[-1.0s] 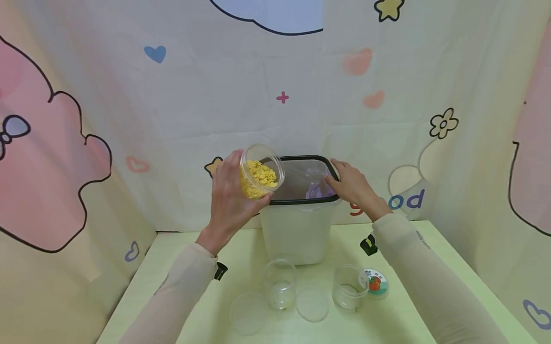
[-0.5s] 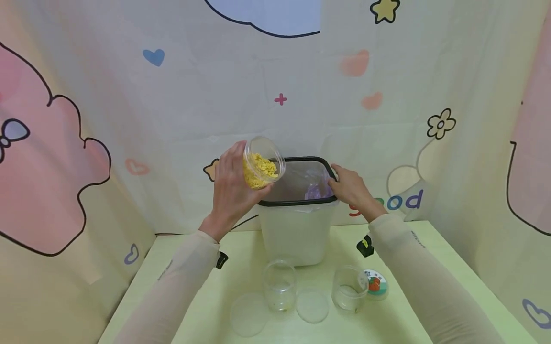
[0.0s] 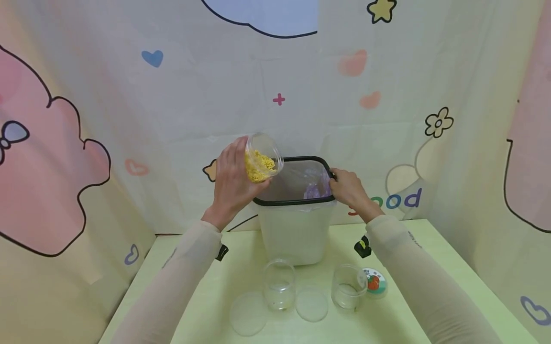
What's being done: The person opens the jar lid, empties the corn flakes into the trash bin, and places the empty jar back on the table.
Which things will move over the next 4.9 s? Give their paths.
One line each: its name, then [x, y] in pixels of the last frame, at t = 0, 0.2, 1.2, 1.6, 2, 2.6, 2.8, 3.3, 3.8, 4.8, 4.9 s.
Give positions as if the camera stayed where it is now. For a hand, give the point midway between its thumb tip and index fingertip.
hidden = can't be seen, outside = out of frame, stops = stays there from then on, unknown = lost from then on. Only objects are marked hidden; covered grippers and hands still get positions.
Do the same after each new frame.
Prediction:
left hand: [263, 159] [265, 157] [271, 158] [270, 161] [271, 163] [272, 163] [272, 163] [273, 163] [273, 161] [276, 164] [277, 164]

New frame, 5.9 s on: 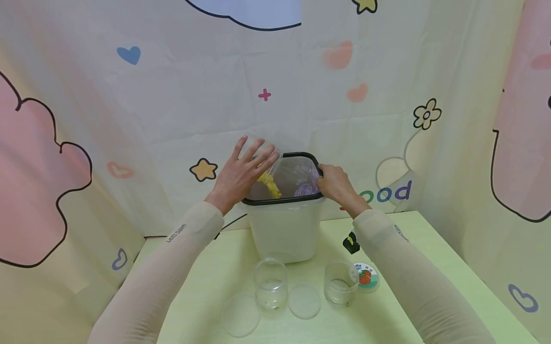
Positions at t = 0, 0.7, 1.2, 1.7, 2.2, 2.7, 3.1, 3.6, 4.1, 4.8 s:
clear plastic corn flakes jar: [259, 158] [261, 158] [264, 159] [266, 161] [267, 162] [269, 163] [269, 162] [268, 164] [266, 159] [264, 161]

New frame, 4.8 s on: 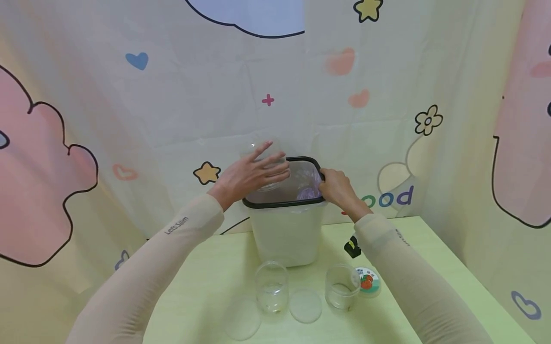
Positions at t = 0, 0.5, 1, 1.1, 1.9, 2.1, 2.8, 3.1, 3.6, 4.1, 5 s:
clear plastic corn flakes jar: [267, 164] [263, 162] [255, 163] [252, 163] [250, 163] [250, 164] [243, 170] [237, 176] [229, 188] [221, 208] [220, 246]
left hand: [267, 179] [265, 175] [260, 167] [259, 167] [249, 163] [247, 165] [238, 170] [235, 177] [229, 191] [221, 209] [223, 241]
right hand: [321, 175] [320, 174] [316, 172] [315, 171] [311, 174] [309, 176] [306, 185] [303, 192] [300, 205] [298, 221] [299, 248]

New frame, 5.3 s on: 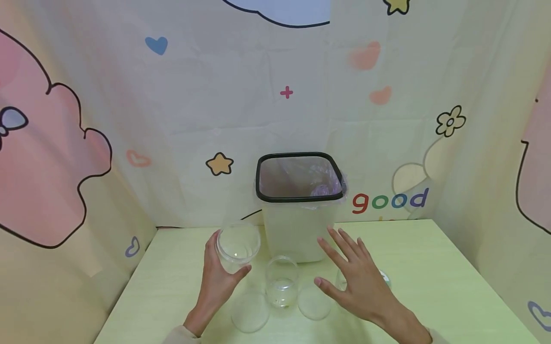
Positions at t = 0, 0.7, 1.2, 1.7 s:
clear plastic corn flakes jar: [238, 248] [241, 260] stops
left hand: [239, 244] [242, 255] stops
right hand: [316, 253] [313, 264] stops

